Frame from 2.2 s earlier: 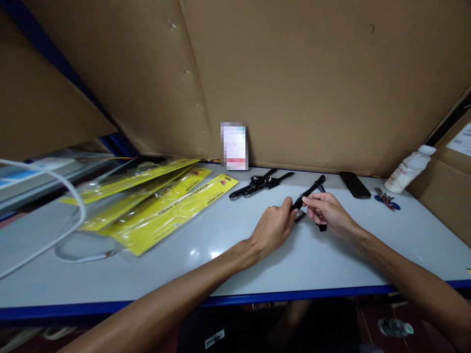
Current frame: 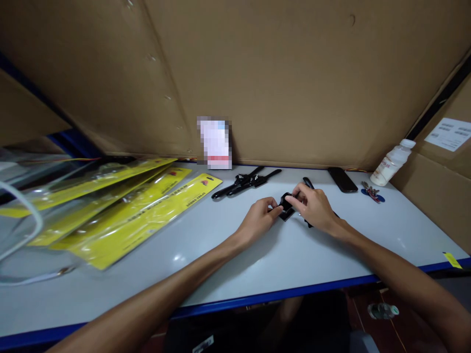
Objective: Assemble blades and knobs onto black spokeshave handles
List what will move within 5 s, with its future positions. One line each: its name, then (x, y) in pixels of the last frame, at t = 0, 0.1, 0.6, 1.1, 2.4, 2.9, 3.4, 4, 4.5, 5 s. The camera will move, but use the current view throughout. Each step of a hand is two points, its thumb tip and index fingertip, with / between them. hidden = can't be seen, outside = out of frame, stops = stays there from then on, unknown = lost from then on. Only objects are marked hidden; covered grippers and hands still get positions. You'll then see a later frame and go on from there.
black spokeshave handle: (287, 201) (287, 203) (287, 204) (288, 206) (285, 197) (293, 205) (277, 194) (283, 202) stops
left hand: (284, 206)/(278, 214) (285, 209)/(280, 216) (285, 209)/(279, 217) (287, 210)/(281, 218) (281, 202)/(273, 210) (288, 209)/(281, 217) (271, 197)/(266, 206) (251, 192)/(250, 187) (254, 196)/(246, 193) (260, 194)/(250, 201)
right hand: (288, 197)/(292, 198) (290, 199)/(292, 201) (291, 202)/(289, 200) (297, 207)/(292, 205) (306, 209)/(305, 211) (296, 191)/(297, 197) (305, 200)/(303, 203) (303, 195)/(300, 200) (290, 212)/(285, 207) (301, 198)/(295, 199)

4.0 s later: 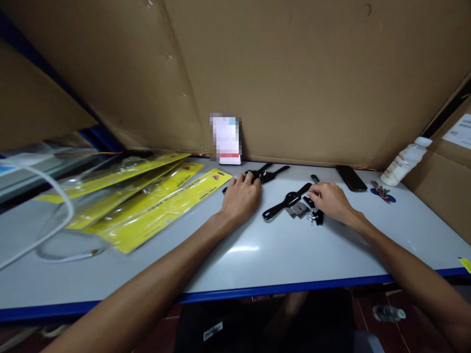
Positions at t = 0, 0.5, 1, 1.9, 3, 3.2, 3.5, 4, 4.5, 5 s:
black spokeshave handle: (267, 176) (261, 183) (269, 186) (294, 197) stops
left hand: (259, 188)/(259, 183) (262, 192)/(255, 189) (268, 190)/(259, 197) (292, 206)/(291, 209) (293, 202)/(288, 209) stops
right hand: (310, 193)/(308, 198) (297, 209)/(292, 203) (309, 195)/(303, 196) (298, 197)/(308, 209) (311, 194)/(300, 194) (309, 198)/(293, 197) (309, 197)/(294, 191) (308, 198)/(292, 197) (305, 199)/(295, 200) (302, 198)/(297, 195)

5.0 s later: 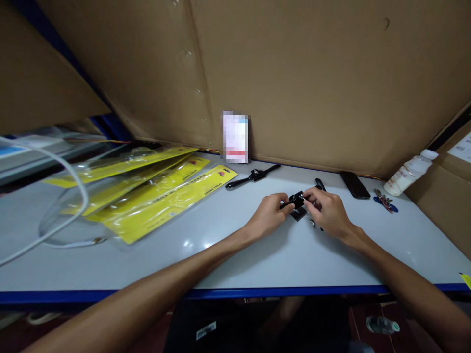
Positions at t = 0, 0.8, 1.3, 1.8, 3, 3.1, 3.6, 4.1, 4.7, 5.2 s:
black spokeshave handle: (297, 199) (296, 200) (297, 202) (296, 203) (285, 183) (278, 182) (271, 188) stops
black spokeshave handle: (256, 176) (256, 176) (256, 176) (256, 176) (256, 176) (256, 176) (257, 174) (256, 177) (273, 167) (304, 194)
left hand: (294, 205)/(290, 211) (293, 207)/(290, 213) (291, 208)/(291, 213) (293, 210)/(292, 215) (279, 188)/(277, 194) (272, 187)/(271, 190) (262, 182)/(261, 181) (251, 183)/(248, 182) (275, 181)/(268, 186) (292, 217)/(292, 222)
right hand: (307, 202)/(302, 198) (301, 205)/(299, 210) (304, 201)/(307, 205) (303, 205)/(302, 204) (305, 209)/(303, 213) (305, 209)/(303, 213) (306, 209)/(303, 213) (306, 208)/(305, 213) (307, 198)/(307, 207) (301, 199)/(306, 219)

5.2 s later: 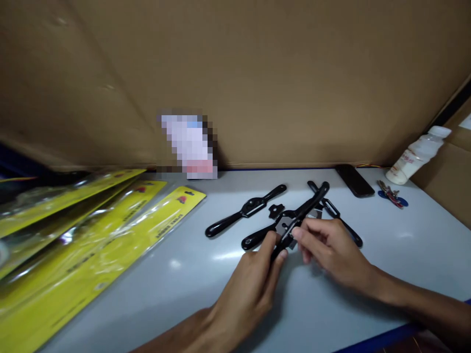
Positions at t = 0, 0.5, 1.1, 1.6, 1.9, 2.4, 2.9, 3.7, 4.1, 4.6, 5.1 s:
black spokeshave handle: (292, 230) (285, 232) (284, 239) (282, 243) (281, 242) (285, 238) (285, 238) (284, 239) (288, 236) (286, 227) (240, 194)
left hand: (283, 250)/(284, 255) (282, 269)/(290, 261) (290, 258)/(287, 262) (286, 257)/(281, 263) (291, 254)/(283, 265) (293, 252)/(283, 265) (290, 253)/(282, 265) (290, 251)/(281, 264) (284, 257)/(287, 253) (276, 243)/(272, 257) (230, 202)/(229, 214)
right hand: (291, 228)/(302, 253) (287, 239)/(298, 258) (320, 244)/(301, 242) (316, 249)/(296, 240) (309, 245)/(287, 244) (312, 242)/(293, 244) (312, 242)/(288, 239) (304, 250)/(286, 250) (301, 243)/(295, 242) (303, 244)/(295, 243) (289, 328)/(318, 320)

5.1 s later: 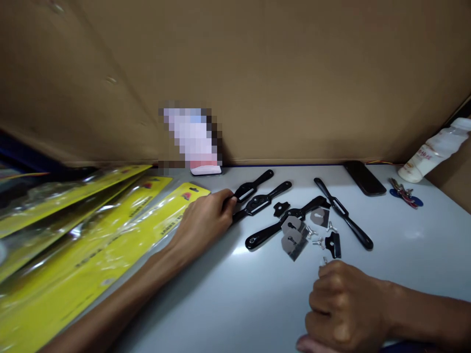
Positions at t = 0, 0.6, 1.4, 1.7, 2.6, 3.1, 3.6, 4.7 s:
black spokeshave handle: (290, 218) (290, 218) (278, 225) (272, 217) (272, 212) stops
black spokeshave handle: (339, 206) (339, 206) (339, 206) (338, 207) (334, 182) (304, 241) (281, 216) (304, 239)
slotted steel blade: hidden hidden hidden hidden hidden hidden (317, 237) (332, 240)
left hand: (235, 199)/(233, 211) (239, 198)/(240, 193) (273, 236)/(264, 232) (264, 231)/(255, 233) (272, 229)/(275, 207) (292, 248)/(275, 275) (280, 223)/(271, 254) (287, 235)/(285, 241)
right hand: (296, 334)/(326, 325) (323, 205)/(329, 223) (321, 211)/(324, 223) (341, 193)/(351, 208) (343, 189)/(355, 199) (330, 216)/(324, 218) (313, 249)/(311, 232) (327, 236)/(342, 242)

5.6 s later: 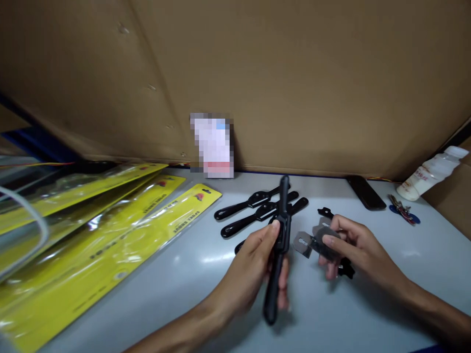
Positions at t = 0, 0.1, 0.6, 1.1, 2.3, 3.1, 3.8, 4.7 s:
black spokeshave handle: (282, 233) (287, 242) (301, 243) (306, 250) (296, 242) (299, 244) stops
slotted steel blade: (327, 243) (325, 243) (315, 251) (303, 246) (292, 238) (295, 242) stops
small silver thumb screw: hidden hidden hidden hidden (342, 231) (342, 226) (343, 220) hidden
left hand: (288, 219)/(286, 247) (292, 225)/(288, 252) (303, 242)/(295, 260) (311, 250)/(305, 267) (296, 241)/(290, 258) (303, 244)/(288, 262) (298, 243)/(288, 267) (303, 244)/(291, 264)
right hand: (321, 235)/(335, 244) (316, 237)/(328, 244) (309, 253)/(322, 263) (311, 257)/(320, 260) (341, 225)/(339, 223) (346, 230)/(347, 236) (347, 231)/(351, 231) (324, 217)/(323, 206)

